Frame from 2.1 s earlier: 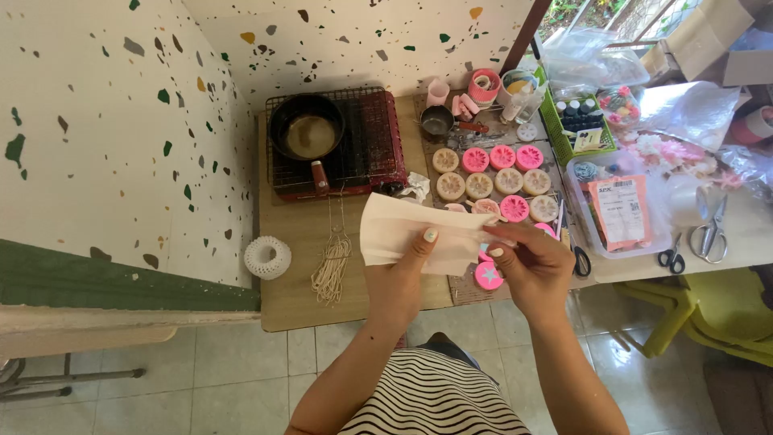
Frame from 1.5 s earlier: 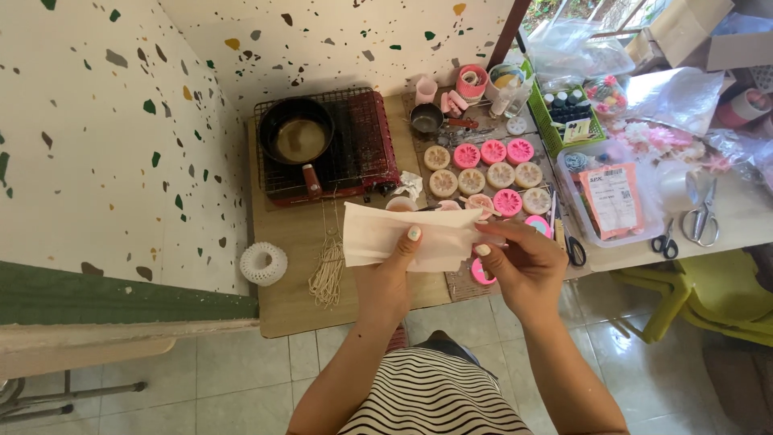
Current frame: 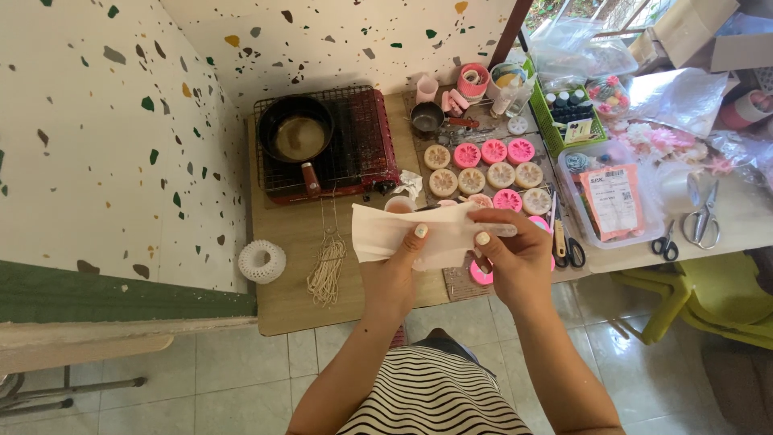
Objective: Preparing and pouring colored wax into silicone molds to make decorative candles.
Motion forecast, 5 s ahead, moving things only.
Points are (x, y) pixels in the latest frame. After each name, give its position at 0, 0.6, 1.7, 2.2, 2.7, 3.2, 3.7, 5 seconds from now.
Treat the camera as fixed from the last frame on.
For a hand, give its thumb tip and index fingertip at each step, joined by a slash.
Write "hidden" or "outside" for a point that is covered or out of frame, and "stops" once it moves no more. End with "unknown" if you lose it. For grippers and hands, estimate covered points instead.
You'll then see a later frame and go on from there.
white paper tissue: (408, 234) (409, 232) (320, 249) (345, 242) (338, 269) (324, 263) (329, 254) (333, 241)
clear plastic pipette: (489, 228) (494, 237) hidden (562, 238) (551, 209) stops
small metal spoon: hidden hidden (413, 210) (413, 210) (413, 210) (403, 208) (400, 205) (395, 203)
left hand: (419, 231)/(407, 212) (423, 229)/(406, 204) (321, 248)/(314, 244) (347, 241)/(330, 235) (336, 268)/(320, 263) (322, 263)/(308, 258) (325, 253)/(317, 249) (297, 245)/(311, 240)
right hand: (478, 235)/(476, 220) (474, 242)/(480, 222) (583, 242)/(585, 240) (558, 252)/(566, 250) (415, 220)/(411, 210) (403, 209)/(405, 208) (401, 208)/(401, 206) (396, 208)/(398, 210)

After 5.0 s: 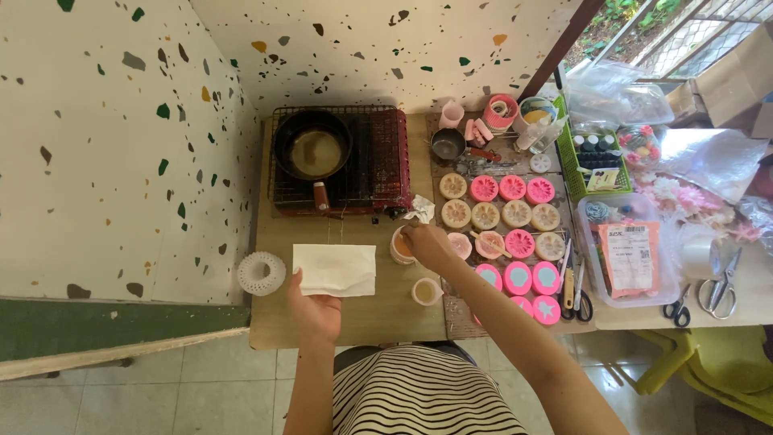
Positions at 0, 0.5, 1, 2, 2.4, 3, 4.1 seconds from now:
left hand: (297, 271)/(312, 263) (273, 282)/(309, 260) (274, 280)/(309, 261) (269, 280)/(303, 259) (271, 279)/(304, 258) (279, 276)/(308, 257) (291, 274)/(307, 260)

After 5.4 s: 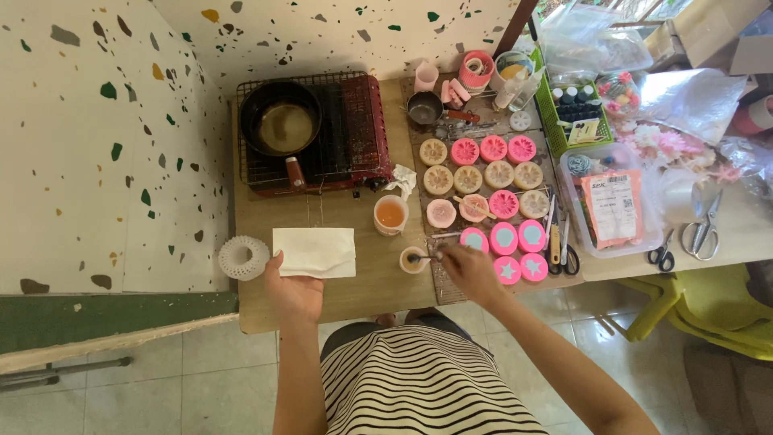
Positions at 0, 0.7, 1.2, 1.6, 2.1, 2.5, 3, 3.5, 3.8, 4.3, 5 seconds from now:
white paper tissue: (314, 251) (319, 252) (323, 285) (361, 295) (377, 277) stops
small metal spoon: (425, 257) (418, 257) (419, 257) (414, 256) (412, 250) (412, 246) (409, 244) hidden hidden hidden hidden
left hand: (280, 254)/(292, 238) (287, 254)/(297, 241) (290, 253)/(329, 260) (388, 290)/(396, 255) (411, 274)/(401, 247) (411, 267)/(401, 246) stops
right hand: (446, 257)/(442, 249) (420, 266)/(420, 259) (420, 262)/(419, 258) (419, 258)/(418, 254) (421, 255)/(419, 249) (419, 251)/(419, 247) (411, 248)/(414, 247) stops

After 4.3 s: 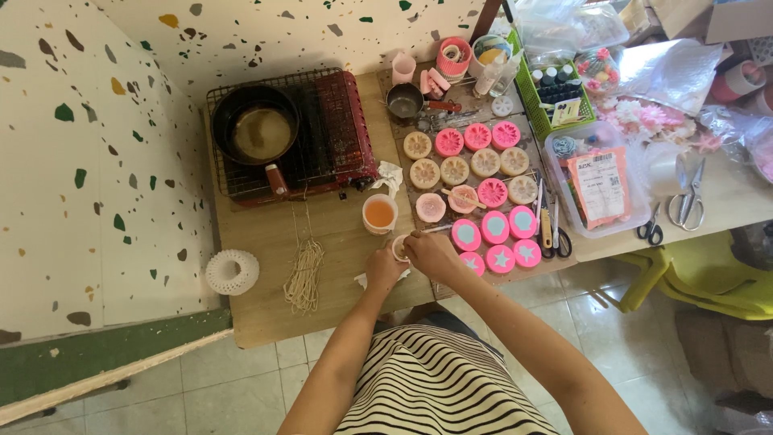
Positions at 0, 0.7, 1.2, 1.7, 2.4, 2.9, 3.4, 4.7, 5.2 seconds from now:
small metal spoon: hidden hidden hidden hidden hidden hidden hidden (421, 243) (435, 256)
left hand: (410, 262)/(398, 240) (410, 262)/(398, 241) (411, 261)/(400, 240) (411, 263)/(399, 242) (412, 265)/(400, 243) (412, 264)/(401, 243) (413, 265)/(401, 242) (414, 265)/(402, 244) (401, 274)/(383, 253)
right hand: (407, 248)/(412, 249) (406, 247)/(412, 248) (405, 248)/(410, 246) (407, 247)/(412, 246) (407, 247)/(412, 247) (407, 249)/(412, 247) (407, 248)/(412, 247) (441, 270)/(436, 255) (457, 287)/(452, 272)

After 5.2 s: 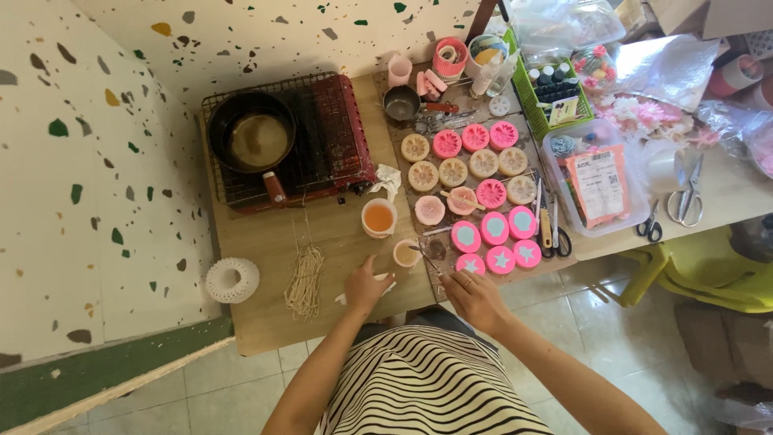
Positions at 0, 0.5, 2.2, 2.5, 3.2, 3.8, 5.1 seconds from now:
white paper tissue: (365, 290) (356, 295) hidden hidden (523, 215) (476, 246) (389, 267)
small metal spoon: (426, 259) (403, 223) (388, 212) stops
small red dye bottle: hidden hidden (562, 88) (631, 59) (531, 168) (451, 212) (394, 226)
black dye bottle cap: hidden hidden hidden hidden (550, 153) (460, 205) (403, 218)
left hand: (394, 276)/(376, 255) (344, 280)/(341, 277) unknown
right hand: (447, 289)/(442, 275) (442, 228)/(434, 230) (573, 76)/(579, 82) (644, 58)/(636, 69) (548, 151)/(543, 156) (465, 202)/(462, 196) (409, 217)/(413, 217)

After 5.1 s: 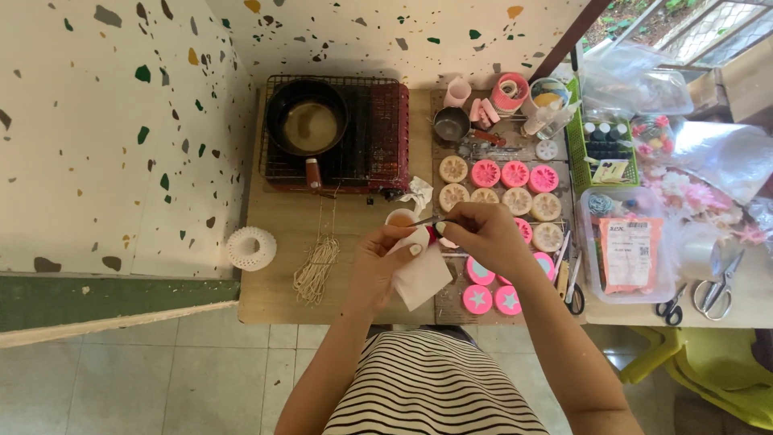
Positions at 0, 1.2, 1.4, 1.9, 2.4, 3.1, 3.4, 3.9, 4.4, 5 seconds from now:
white paper tissue: (418, 271) (403, 274) (403, 267) (391, 242) (389, 225) (388, 226) (388, 225) (383, 223) (384, 232) (388, 228)
small red dye bottle: (429, 234) (417, 238) (417, 233) (410, 218) (396, 211) (397, 211) (395, 210) (397, 208) stops
black dye bottle cap: (441, 230) (436, 234) (435, 227) (464, 211) (477, 226) (480, 230) (480, 231) (466, 230) (420, 205) (413, 202)
left hand: (412, 247)/(409, 233) (403, 243)/(405, 232) (402, 239)/(410, 227) (393, 222)/(395, 217) (399, 211)/(388, 204) (399, 213)/(389, 206) (397, 212)/(388, 206) (389, 208)/(383, 205) (387, 214)/(394, 215) (388, 205)/(395, 205)
right hand: (448, 230)/(451, 231) (436, 243)/(430, 226) (434, 235)/(425, 219) (462, 223)/(462, 206) (483, 236)/(482, 217) (485, 240)/(484, 223) (485, 241)/(484, 224) (471, 239)/(470, 223) (424, 213)/(421, 197) (430, 222)/(426, 212)

